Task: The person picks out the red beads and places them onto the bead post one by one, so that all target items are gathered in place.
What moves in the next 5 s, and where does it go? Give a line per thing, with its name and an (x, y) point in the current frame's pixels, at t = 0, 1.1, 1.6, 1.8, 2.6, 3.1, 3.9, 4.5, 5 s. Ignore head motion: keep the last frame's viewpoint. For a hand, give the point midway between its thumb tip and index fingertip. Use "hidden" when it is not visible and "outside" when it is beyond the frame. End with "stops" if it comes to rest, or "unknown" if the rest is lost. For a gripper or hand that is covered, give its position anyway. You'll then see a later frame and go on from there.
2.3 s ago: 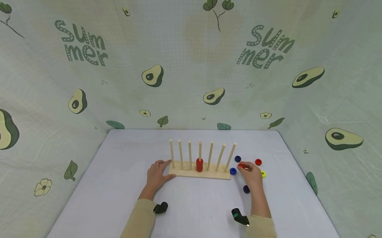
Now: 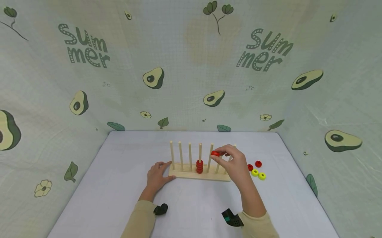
red bead: (215, 153) (207, 145) (204, 145) (204, 144) (202, 142) (202, 142) (201, 141) (201, 143) (200, 144)
right hand: (214, 156) (205, 147) (203, 146) (203, 145) (202, 144) (202, 142) (200, 142) (199, 144) (199, 145)

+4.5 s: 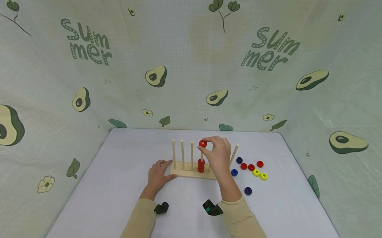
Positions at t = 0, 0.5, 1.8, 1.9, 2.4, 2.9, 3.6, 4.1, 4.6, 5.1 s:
red bead: (203, 143) (202, 145) (202, 148) (202, 159) stops
right hand: (201, 144) (201, 146) (202, 147) (202, 148) (203, 148) (212, 148) (230, 154) (240, 159) (245, 158) (245, 159)

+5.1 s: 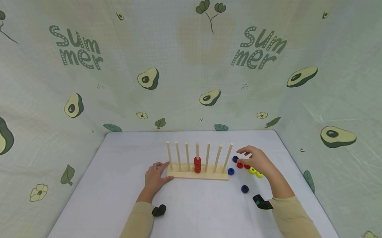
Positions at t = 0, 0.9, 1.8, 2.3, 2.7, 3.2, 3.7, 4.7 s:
right hand: (239, 158) (241, 163) (242, 168) (242, 167) (242, 167) (242, 167) (241, 167) (240, 173)

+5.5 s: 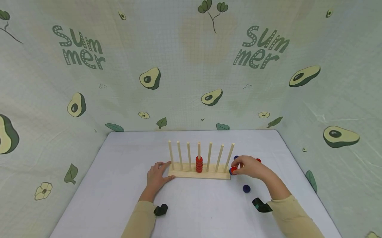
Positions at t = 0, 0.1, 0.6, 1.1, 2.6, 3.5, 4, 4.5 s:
red bead: (234, 169) (233, 170) (227, 170) (218, 167) (205, 148) (201, 144) stops
right hand: (234, 174) (233, 174) (227, 174) (218, 172) (205, 151) (201, 146) stops

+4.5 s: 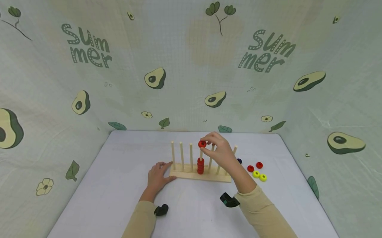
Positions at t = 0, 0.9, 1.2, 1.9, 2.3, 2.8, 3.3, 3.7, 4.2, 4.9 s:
red bead: (202, 144) (202, 144) (202, 143) (201, 144) (201, 144) (202, 144) (201, 145) (202, 157) stops
right hand: (202, 147) (201, 146) (201, 146) (200, 146) (200, 146) (200, 147) (200, 148) (200, 148) (201, 148) (207, 152)

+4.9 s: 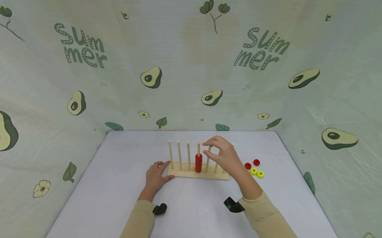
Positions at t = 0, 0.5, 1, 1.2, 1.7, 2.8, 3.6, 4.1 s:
right hand: (204, 151) (209, 160) (214, 165) (217, 166) (225, 166) (240, 165) (247, 166) (248, 166)

